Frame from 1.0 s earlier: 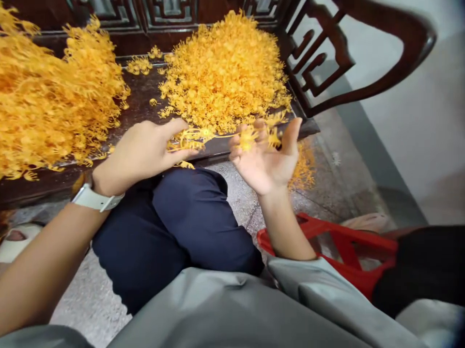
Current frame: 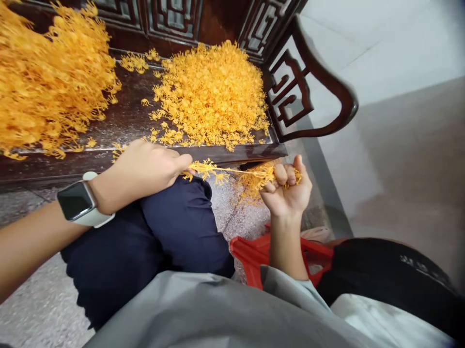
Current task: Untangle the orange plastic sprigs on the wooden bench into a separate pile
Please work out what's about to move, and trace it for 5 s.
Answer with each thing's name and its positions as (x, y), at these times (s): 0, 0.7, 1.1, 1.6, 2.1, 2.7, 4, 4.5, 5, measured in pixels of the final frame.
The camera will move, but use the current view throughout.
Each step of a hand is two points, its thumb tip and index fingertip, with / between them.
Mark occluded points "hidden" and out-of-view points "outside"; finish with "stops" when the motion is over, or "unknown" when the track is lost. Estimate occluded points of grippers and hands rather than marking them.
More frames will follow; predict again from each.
orange plastic branching sprig: (214, 170) (168, 157) (146, 146) (156, 163) (186, 184) (191, 193) (125, 142) (153, 142) (175, 142)
left hand: (175, 162)/(173, 171) (147, 166)/(152, 169) (126, 146)/(127, 150) (133, 166)/(139, 170) (152, 175)/(156, 185) (153, 179)/(156, 192) (113, 144)/(95, 164) (190, 140)/(186, 149) (199, 134)/(194, 139)
right hand: (300, 153)/(292, 184) (348, 122)/(341, 150) (266, 54)/(271, 52) (152, 163)/(166, 164) (218, 187)/(228, 192) (248, 200)/(263, 208) unknown

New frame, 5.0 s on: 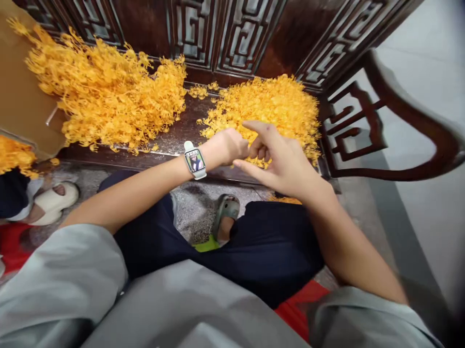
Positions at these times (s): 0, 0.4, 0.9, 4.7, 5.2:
orange plastic branching sprig: (220, 154) (232, 157) (248, 142) hidden hidden
left hand: (242, 151)/(236, 154) (227, 158)/(221, 157) (239, 147)/(233, 145) unknown
right hand: (237, 165)/(241, 126) (236, 162)/(239, 164) (277, 115)/(281, 123) (365, 123)/(377, 143) (284, 124)/(290, 126)

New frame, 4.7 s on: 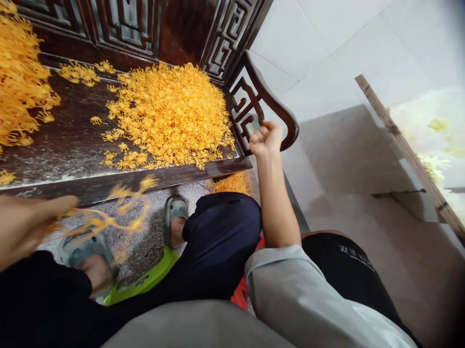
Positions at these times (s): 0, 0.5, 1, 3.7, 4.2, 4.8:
orange plastic branching sprig: hidden hidden (119, 176) hidden hidden (164, 178)
right hand: (253, 122)/(262, 137) (197, 129)/(204, 129) (194, 108)/(189, 121) (199, 152)/(196, 147) (189, 116)/(187, 128) (193, 146)/(199, 133)

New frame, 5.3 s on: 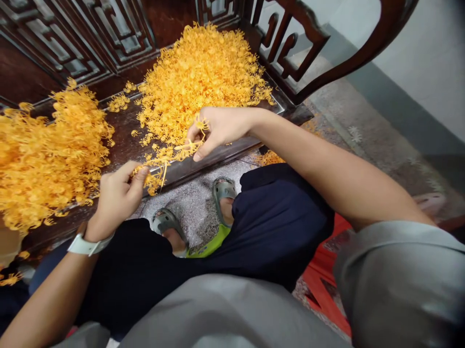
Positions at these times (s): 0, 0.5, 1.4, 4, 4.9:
orange plastic branching sprig: (166, 162) (173, 153) (155, 191) (157, 187) hidden
left hand: (146, 171)/(145, 176) (155, 188)/(154, 195) (145, 195)/(141, 211) (148, 191)/(154, 190) (69, 68)/(55, 78)
right hand: (197, 161)/(193, 147) (179, 100)/(188, 98) (181, 82)/(187, 90) (152, 130)/(161, 155) (161, 69)/(190, 89)

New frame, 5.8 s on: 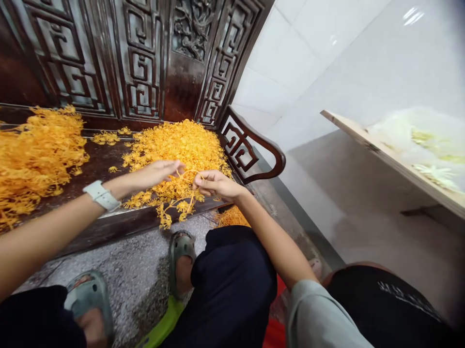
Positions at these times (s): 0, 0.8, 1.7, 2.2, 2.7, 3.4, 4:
orange plastic branching sprig: (178, 198) (170, 181) (185, 193) (116, 137) (134, 155) (139, 166) (153, 158)
left hand: (184, 162)/(187, 167) (184, 160)/(180, 169) (194, 185)/(182, 197) (156, 141)/(153, 145) (154, 138)/(146, 145) (160, 161)/(157, 163) (162, 161)/(156, 161)
right hand: (196, 180)/(197, 188) (181, 162)/(184, 162) (209, 146)/(210, 148) (205, 150)/(190, 157) (174, 164)/(174, 173) (163, 162)/(163, 167) (167, 169)/(168, 167)

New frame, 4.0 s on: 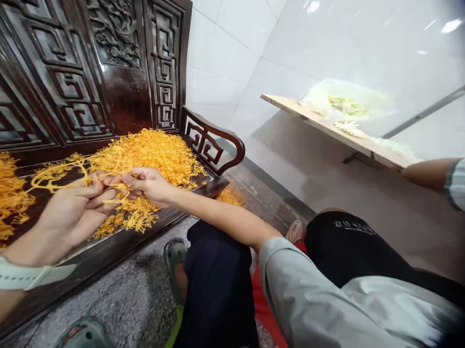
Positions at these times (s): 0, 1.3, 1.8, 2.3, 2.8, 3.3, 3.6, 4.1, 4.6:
orange plastic branching sprig: (98, 184) hidden (58, 181) (78, 188) (78, 199) (29, 206) (46, 199) (90, 202) (53, 227)
right hand: (114, 190)/(123, 187) (171, 157)/(178, 168) (175, 145)/(167, 153) (140, 153)/(143, 161) (138, 151)/(142, 160) (165, 151)/(166, 150) (143, 146)/(141, 157) (130, 155)/(147, 164) (152, 167)/(151, 167)

